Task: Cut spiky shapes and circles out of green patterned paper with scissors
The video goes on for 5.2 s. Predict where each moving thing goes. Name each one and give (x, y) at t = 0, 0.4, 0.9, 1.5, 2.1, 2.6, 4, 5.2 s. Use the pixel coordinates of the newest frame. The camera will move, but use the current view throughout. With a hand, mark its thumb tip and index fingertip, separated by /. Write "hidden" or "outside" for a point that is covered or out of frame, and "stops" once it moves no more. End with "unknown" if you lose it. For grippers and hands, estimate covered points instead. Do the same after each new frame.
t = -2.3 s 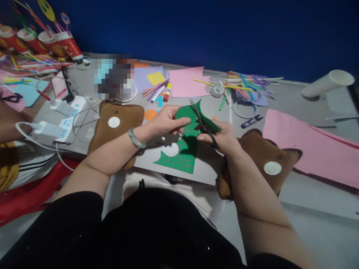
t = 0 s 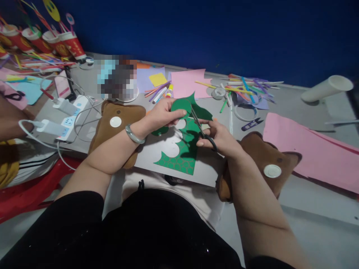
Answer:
large green paper circle: (183, 109) (178, 102) (184, 110) (186, 117) (187, 120) (187, 120) (186, 118) (184, 115)
left hand: (192, 112)/(177, 114) (183, 103)/(170, 108) (189, 111)/(176, 115) (187, 118)/(177, 121) (187, 122)/(178, 124) (188, 122)/(178, 125) (187, 120)/(176, 122) (184, 120)/(176, 119)
right hand: (194, 145)/(196, 126) (195, 146)/(201, 135) (191, 142)/(199, 135) (190, 140)/(194, 134) (189, 141)/(193, 134) (191, 142)/(195, 134) (191, 138)/(194, 134) (190, 137)/(193, 134)

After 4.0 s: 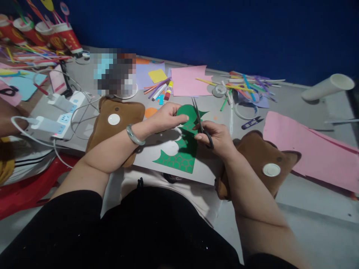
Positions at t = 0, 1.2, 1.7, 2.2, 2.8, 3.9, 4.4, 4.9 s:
black-handled scissors: (201, 125) (200, 125) (205, 120) (212, 116) (204, 113) (217, 113) (262, 107) (268, 108)
green patterned paper sheet: (181, 155) (181, 155) (181, 155) (181, 155) (185, 150) (182, 143) (207, 127) (217, 98)
large green paper circle: (187, 116) (184, 113) (178, 110) (158, 121) hidden hidden hidden hidden
left hand: (187, 118)/(176, 120) (184, 117)/(176, 117) (176, 114)/(168, 114) (152, 122)/(150, 116) (178, 124)/(183, 111) (166, 119)/(168, 112) (159, 126)/(159, 120) (155, 142)/(165, 136)
right hand: (191, 137)/(194, 132) (190, 135)/(194, 132) (194, 128)/(198, 127) (197, 119)/(203, 120) (195, 125)/(201, 114) (206, 125)/(211, 114) (245, 102)/(249, 104) (249, 106)/(256, 106)

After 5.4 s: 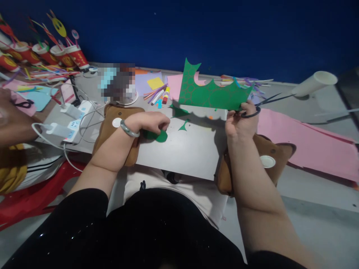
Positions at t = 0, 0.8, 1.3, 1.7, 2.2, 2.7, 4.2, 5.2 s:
black-handled scissors: (257, 105) (254, 104) (233, 106) (214, 110) (210, 113) (200, 116) (203, 118) (203, 118)
green patterned paper sheet: (209, 94) (204, 92) (186, 95) (175, 84) (166, 84) (164, 87) (165, 94) (164, 95)
left hand: (155, 131)/(160, 132) (180, 152)/(189, 129) (196, 122)/(182, 123) (188, 101)/(179, 116) (192, 107)/(186, 118) (190, 106)/(187, 117) (191, 112)/(190, 118) (190, 112)/(189, 119)
right hand: (239, 103)/(248, 102) (235, 102)/(243, 102) (215, 108)/(225, 104) (196, 118)/(206, 112) (195, 121)/(202, 114) (189, 127)/(192, 121) (194, 123)/(195, 124) (193, 123)/(197, 123)

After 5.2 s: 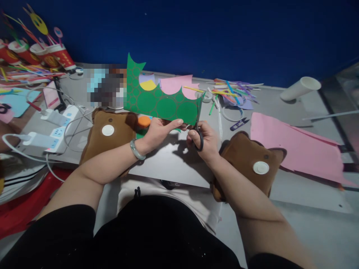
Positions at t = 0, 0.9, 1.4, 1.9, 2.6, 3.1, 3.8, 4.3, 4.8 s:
green patterned paper sheet: (155, 101) (157, 100) (158, 100) (158, 99) (157, 98) (155, 95) (153, 92) stops

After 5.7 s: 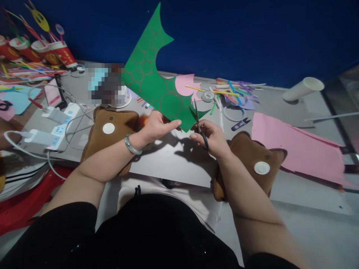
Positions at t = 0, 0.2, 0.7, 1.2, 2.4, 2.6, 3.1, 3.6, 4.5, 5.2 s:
green patterned paper sheet: (154, 84) (153, 85) (154, 84) (158, 79) (161, 80) (161, 79) (162, 79) (165, 78) (169, 77) (171, 77)
left hand: (189, 123)/(179, 127) (188, 122)/(178, 127) (188, 122)/(177, 126) (187, 123)/(178, 122) (187, 126)/(180, 121) (187, 126)/(181, 121) (186, 126)/(180, 120) (186, 127)/(181, 117) (186, 129)/(180, 121) (183, 128)/(179, 119)

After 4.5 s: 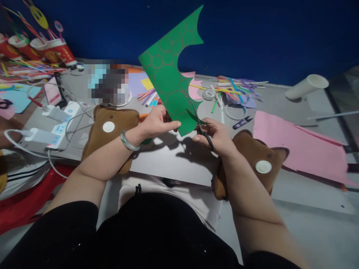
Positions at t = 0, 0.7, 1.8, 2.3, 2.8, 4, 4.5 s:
green patterned paper sheet: (169, 75) (172, 74) (181, 77) (181, 77) (181, 77) (193, 75) (194, 73)
left hand: (186, 128)/(181, 119) (184, 126)/(180, 118) (186, 128)/(185, 106) (186, 128)/(185, 105) (185, 128)/(185, 103) (186, 128)/(183, 88) (184, 126)/(177, 86)
right hand: (188, 141)/(197, 130) (187, 141)/(196, 132) (183, 140)/(192, 127) (184, 141)/(187, 120) (185, 141)/(189, 122) stops

